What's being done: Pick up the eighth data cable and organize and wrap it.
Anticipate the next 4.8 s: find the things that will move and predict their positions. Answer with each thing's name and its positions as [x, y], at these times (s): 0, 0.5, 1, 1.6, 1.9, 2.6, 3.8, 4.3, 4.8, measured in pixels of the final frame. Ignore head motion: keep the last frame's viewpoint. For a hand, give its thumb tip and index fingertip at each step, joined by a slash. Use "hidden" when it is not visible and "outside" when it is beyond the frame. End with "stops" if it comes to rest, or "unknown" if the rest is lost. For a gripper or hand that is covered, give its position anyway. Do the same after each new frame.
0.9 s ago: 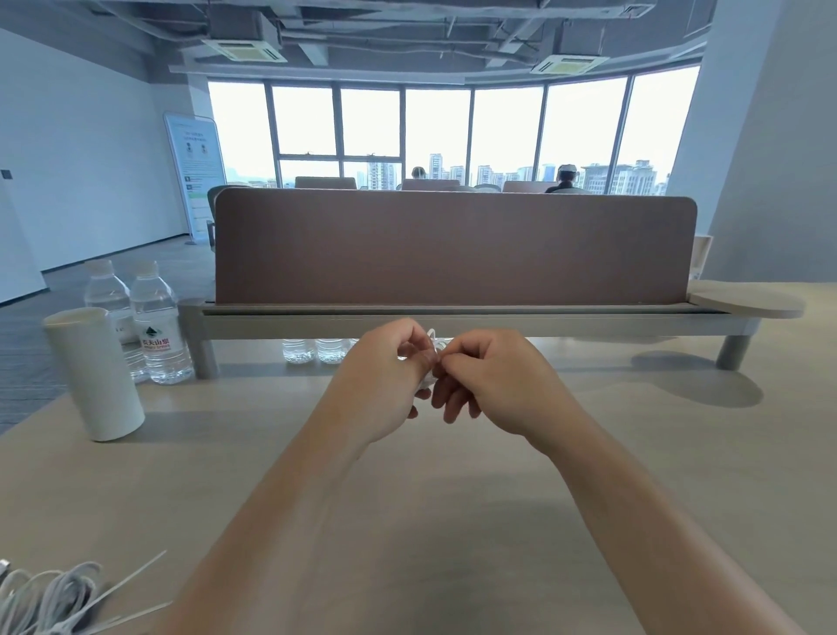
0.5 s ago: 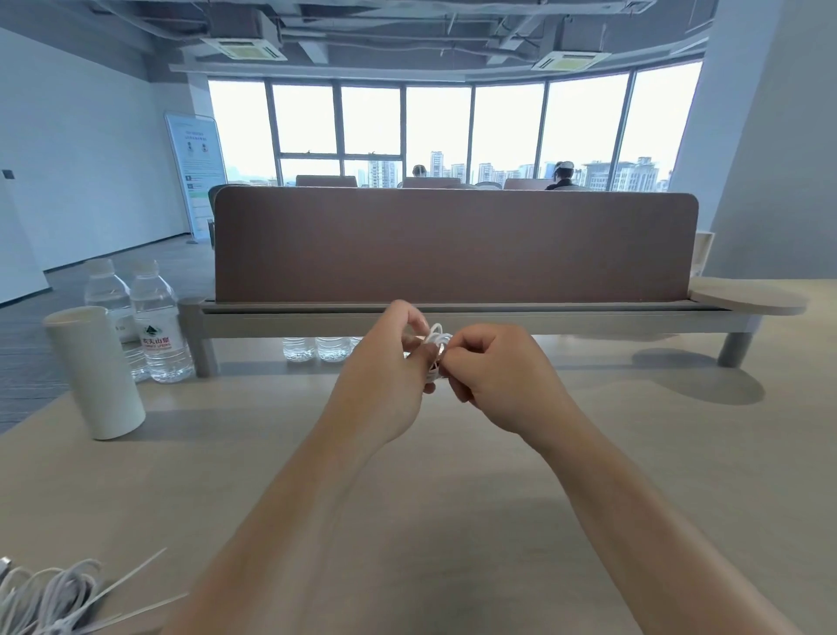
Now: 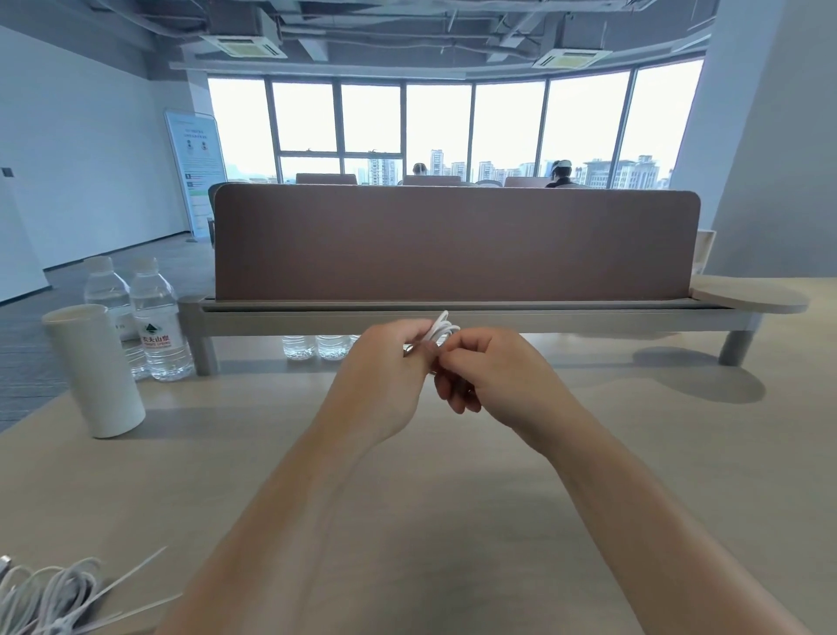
coiled white data cable: [438, 343] [425, 352] [409, 351] [401, 345] [399, 335] [422, 348] [416, 344] [410, 343] [421, 357]
left hand: [438, 331]/[452, 361] [448, 360]/[428, 342] [437, 366]/[422, 328] [430, 345]/[416, 329] [408, 331]/[410, 320] [405, 384]/[439, 346] [409, 344]/[418, 333] [399, 347]/[411, 328] [417, 356]/[424, 353]
right hand: [450, 358]/[436, 378] [447, 353]/[436, 367] [452, 356]/[447, 377] [446, 353]/[442, 374] [458, 355]/[451, 375] [452, 362]/[438, 374] [431, 373]/[425, 389] [435, 378]/[424, 396] [434, 385]/[426, 411]

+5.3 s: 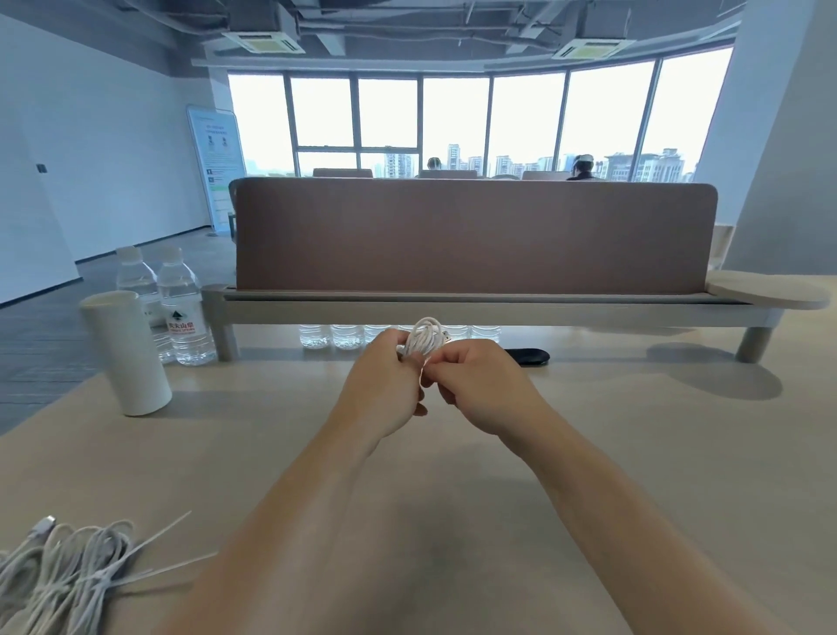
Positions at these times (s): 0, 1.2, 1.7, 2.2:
coiled white data cable: [422, 347] [135, 571] [138, 565] [157, 563]
left hand: [413, 354]/[424, 347] [85, 543]/[103, 542] [75, 531]/[83, 556] [85, 514]/[106, 531]
right hand: [437, 371]/[425, 391] [158, 559]/[177, 570] [162, 551]/[184, 552] [193, 535]/[204, 523]

